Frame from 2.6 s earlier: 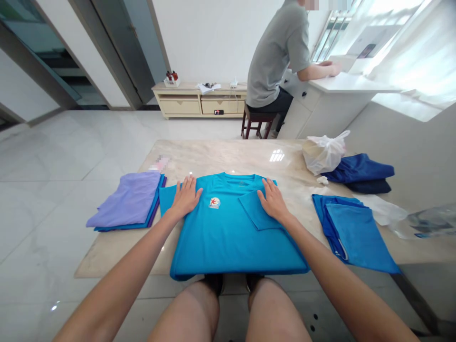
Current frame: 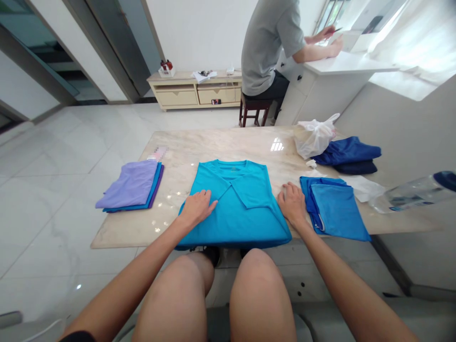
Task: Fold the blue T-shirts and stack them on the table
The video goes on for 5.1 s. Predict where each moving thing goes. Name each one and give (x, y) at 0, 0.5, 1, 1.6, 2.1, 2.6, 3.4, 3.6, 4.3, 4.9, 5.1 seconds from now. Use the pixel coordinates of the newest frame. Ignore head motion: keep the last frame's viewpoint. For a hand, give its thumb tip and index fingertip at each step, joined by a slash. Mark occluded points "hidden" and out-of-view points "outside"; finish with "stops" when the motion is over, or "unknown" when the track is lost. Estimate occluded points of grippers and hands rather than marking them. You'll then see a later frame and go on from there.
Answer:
turquoise T-shirt with white print: (233, 204) (232, 204) (231, 205) (230, 206) (232, 208) (227, 172) (226, 183) (224, 185) (224, 191) stops
left hand: (216, 202)/(210, 200) (222, 181)/(224, 179) (216, 189)/(215, 177) (211, 178)/(208, 168) (205, 176)/(200, 173) (201, 130)/(193, 128) (185, 187)/(191, 188) (183, 193)/(189, 194) (186, 215)/(193, 201) (184, 204)/(182, 205) (184, 199)/(180, 203)
right hand: (282, 192)/(282, 186) (282, 192)/(282, 186) (282, 193)/(282, 186) (250, 178)/(250, 169) (255, 178)/(260, 172) (252, 126)/(260, 126) (268, 189)/(261, 188) (271, 195)/(264, 194) (270, 222)/(264, 213) (267, 206)/(270, 205) (267, 200)/(270, 204)

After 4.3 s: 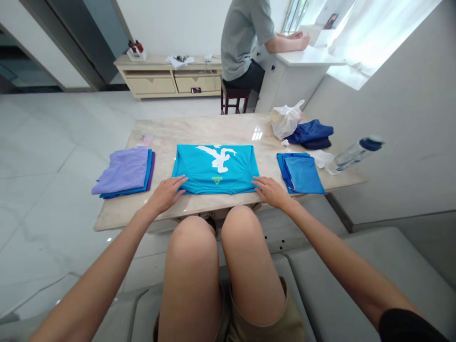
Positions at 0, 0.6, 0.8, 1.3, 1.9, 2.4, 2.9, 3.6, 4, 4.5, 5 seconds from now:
turquoise T-shirt with white print: (216, 169) (215, 171) (216, 172) (217, 174) (216, 171) (217, 176) (217, 173) (217, 173) (217, 173) (217, 173) (213, 178)
left hand: (184, 191)/(189, 180) (180, 183)/(178, 186) (179, 180)/(176, 184) (181, 162)/(176, 166) (200, 176)/(197, 166) (192, 154)/(186, 148) (190, 175)/(184, 164) (180, 195)/(182, 184) (181, 194)/(183, 185) (237, 170)/(238, 164) (227, 171)/(227, 161)
right hand: (255, 189)/(250, 183) (252, 178)/(254, 178) (252, 175)/(254, 178) (249, 154)/(252, 159) (238, 170)/(238, 161) (238, 154)/(242, 146) (246, 171)/(247, 160) (267, 169)/(266, 174) (267, 169)/(265, 174) (264, 159)/(262, 162) (254, 152)/(252, 151)

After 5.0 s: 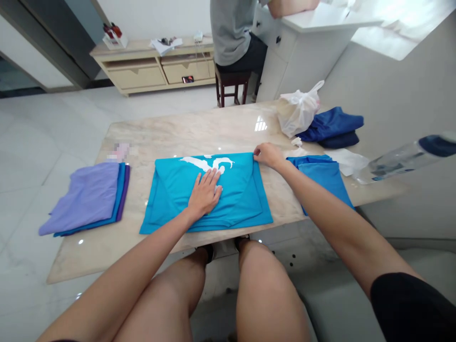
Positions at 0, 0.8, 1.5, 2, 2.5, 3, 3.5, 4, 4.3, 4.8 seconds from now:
right hand: (256, 156)/(254, 154) (254, 156)/(254, 154) (248, 157)/(244, 159) (247, 155)/(245, 155) (246, 153)/(242, 155) (249, 153)/(248, 155) (255, 148)/(254, 149) (253, 152)/(252, 152) (256, 150)/(255, 150) (257, 150)/(256, 150)

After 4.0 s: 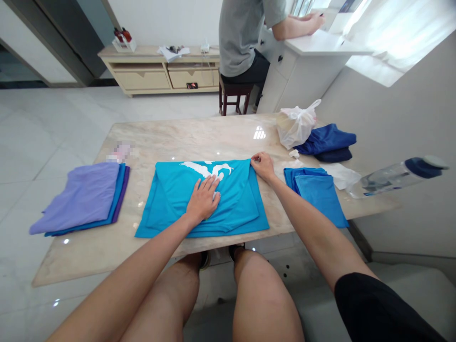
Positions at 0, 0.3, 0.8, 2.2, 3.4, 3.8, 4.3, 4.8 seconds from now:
left hand: (218, 192)/(221, 178) (219, 192)/(221, 179) (218, 192)/(221, 178) (252, 161)/(247, 158) (239, 160)/(240, 157) (241, 169)/(240, 159) (243, 173)/(246, 163) (243, 177)/(248, 170)

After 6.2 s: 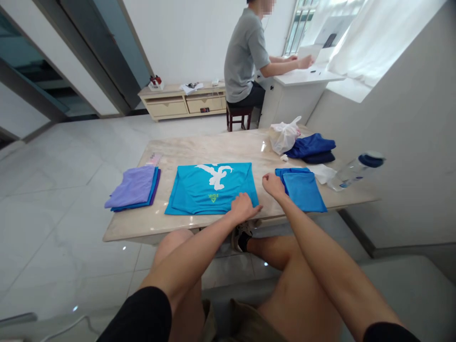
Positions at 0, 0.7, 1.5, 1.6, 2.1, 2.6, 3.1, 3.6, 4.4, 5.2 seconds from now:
turquoise T-shirt with white print: (213, 188) (229, 201) (211, 200) (207, 199) (210, 201) (209, 202) (208, 202) (206, 198) (201, 199) (202, 201)
left hand: (262, 206)/(247, 200) (269, 218)/(267, 219) unknown
right hand: (265, 179)/(263, 179) (264, 181)/(268, 186) (219, 164)/(222, 168) (212, 165)/(216, 169) (201, 176)/(204, 175) (200, 171)/(201, 172) (222, 176)/(227, 177) (224, 171)/(227, 172) (202, 224)/(199, 213) (214, 193)/(221, 199)

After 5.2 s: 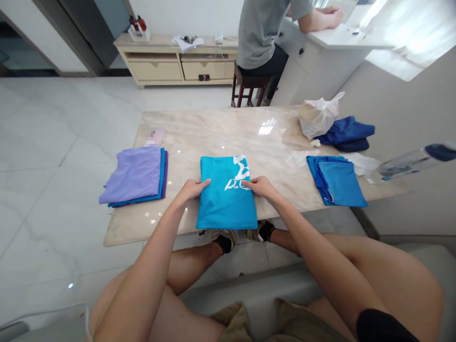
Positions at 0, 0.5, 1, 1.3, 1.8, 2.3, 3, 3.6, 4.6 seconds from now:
turquoise T-shirt with white print: (227, 192) (226, 193) (231, 178) (234, 201) (228, 194) (226, 196) (231, 191) (228, 194) (238, 224)
left hand: (213, 180)/(205, 189) (210, 179)/(204, 181) (195, 178)/(183, 179) (201, 190)/(185, 193) (199, 177)/(194, 174) (211, 212)/(211, 193) (202, 199)/(202, 197) (209, 214)/(207, 213) (211, 287)/(208, 274)
right hand: (240, 182)/(247, 189) (250, 179)/(249, 181) (273, 163)/(274, 166) (270, 168)/(271, 172) (248, 172)/(249, 170) (244, 199)/(241, 183) (245, 201)/(250, 199) (245, 211)/(246, 212) (254, 226)/(244, 225)

